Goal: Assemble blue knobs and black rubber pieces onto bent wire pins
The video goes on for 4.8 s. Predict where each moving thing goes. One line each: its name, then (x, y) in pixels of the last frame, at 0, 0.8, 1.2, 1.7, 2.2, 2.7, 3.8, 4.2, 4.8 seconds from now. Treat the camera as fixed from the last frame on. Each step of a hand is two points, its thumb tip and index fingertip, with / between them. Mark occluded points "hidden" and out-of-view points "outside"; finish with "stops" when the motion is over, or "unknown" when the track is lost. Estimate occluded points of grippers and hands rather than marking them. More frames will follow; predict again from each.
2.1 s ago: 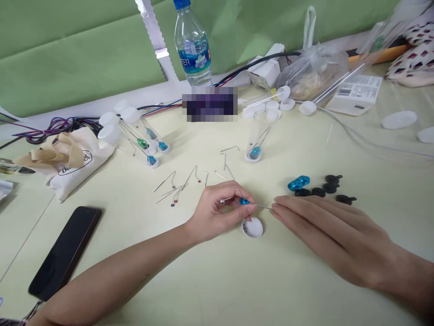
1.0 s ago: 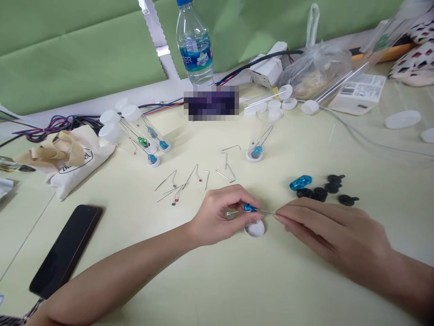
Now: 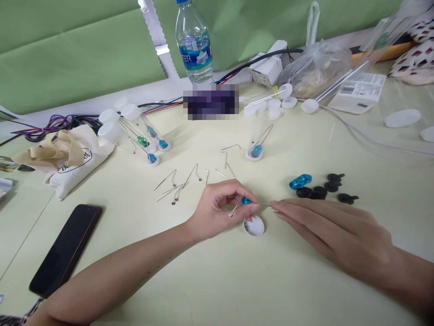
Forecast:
left hand: (225, 212)/(223, 208) (225, 210)/(220, 205) (228, 214)/(220, 205) (228, 219)/(224, 210) (228, 218)/(226, 212) (222, 201)/(217, 199) (226, 211)/(219, 207) (225, 205)/(219, 202) (227, 211)/(220, 205)
right hand: (257, 220)/(242, 213) (272, 221)/(244, 217) (271, 217)/(248, 218) (265, 215)/(250, 212) (253, 215)/(247, 219) (262, 212)/(236, 205) (255, 208)/(235, 199) (264, 210)/(242, 213) (261, 212)/(245, 212)

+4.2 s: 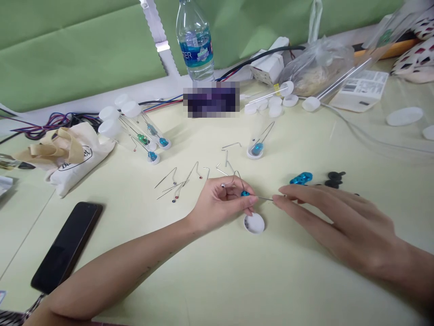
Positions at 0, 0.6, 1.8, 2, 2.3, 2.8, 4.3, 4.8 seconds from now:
right hand: (264, 208)/(242, 211) (262, 209)/(245, 210) (260, 215)/(239, 205) (259, 210)/(234, 202) (255, 204)/(241, 203) (258, 211)/(242, 209) (250, 204)/(236, 207) (246, 206)/(236, 198)

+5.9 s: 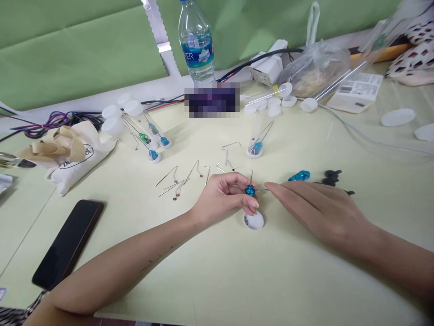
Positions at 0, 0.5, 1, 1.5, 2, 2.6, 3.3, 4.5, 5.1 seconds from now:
blue knob with bent wire pin: (250, 190) (253, 193) (247, 177) (246, 173) (245, 171) (252, 175) (261, 195) (258, 195) (257, 191)
black rubber piece: (332, 174) (332, 174) (332, 174) (332, 174) (343, 170) (338, 157) (281, 190) (271, 200) (271, 201)
left hand: (226, 204)/(220, 193) (228, 207)/(216, 198) (210, 176)/(214, 174) (198, 168)/(209, 171) (195, 167)/(198, 171) (205, 178)/(202, 173) (222, 208)/(214, 194) (223, 209)/(217, 196) (224, 201)/(219, 189)
right hand: (253, 198)/(236, 191) (255, 194)/(239, 198) (239, 197)/(238, 191) (298, 167)/(290, 165) (309, 165)/(298, 169) (288, 150)/(291, 153) (240, 195)/(231, 196) (239, 205)/(237, 198) (239, 207)/(238, 200)

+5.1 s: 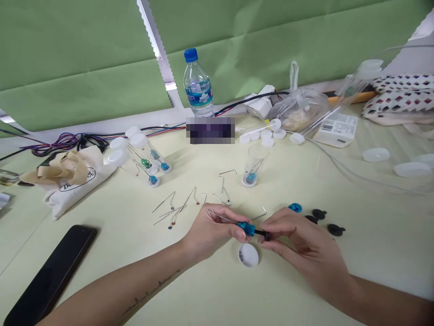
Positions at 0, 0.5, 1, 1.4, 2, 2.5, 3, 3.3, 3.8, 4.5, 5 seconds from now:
left hand: (216, 237)/(211, 223) (216, 245)/(210, 227) (216, 242)/(210, 227) (217, 244)/(210, 229) (217, 244)/(209, 228) (216, 248)/(209, 229) (216, 250)/(207, 229) (214, 246)/(208, 229) (215, 244)/(210, 228) (216, 247)/(210, 231) (217, 242)/(211, 228)

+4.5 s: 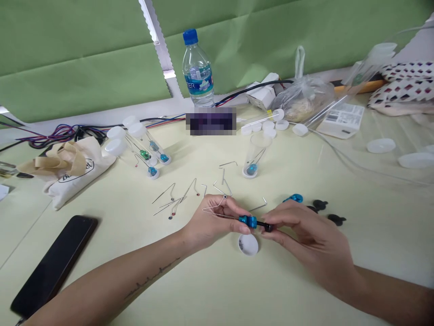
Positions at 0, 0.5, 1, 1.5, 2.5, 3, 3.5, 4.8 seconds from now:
right hand: (231, 231)/(230, 228) (235, 232)/(230, 229) (234, 232)/(228, 229) (236, 231)/(229, 230) (232, 233)/(228, 228) (233, 233)/(226, 225) (229, 233)/(225, 223) (225, 225)/(222, 220)

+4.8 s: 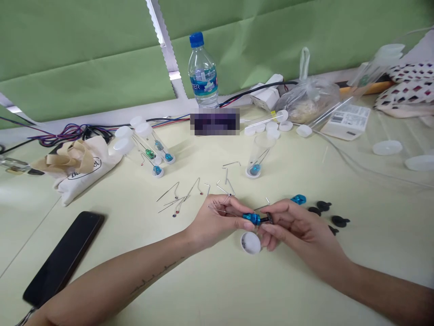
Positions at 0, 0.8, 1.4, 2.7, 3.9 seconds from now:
right hand: (229, 224)/(225, 219) (233, 232)/(229, 222) (233, 233)/(233, 228) (231, 225)/(224, 216) (238, 217)/(225, 222)

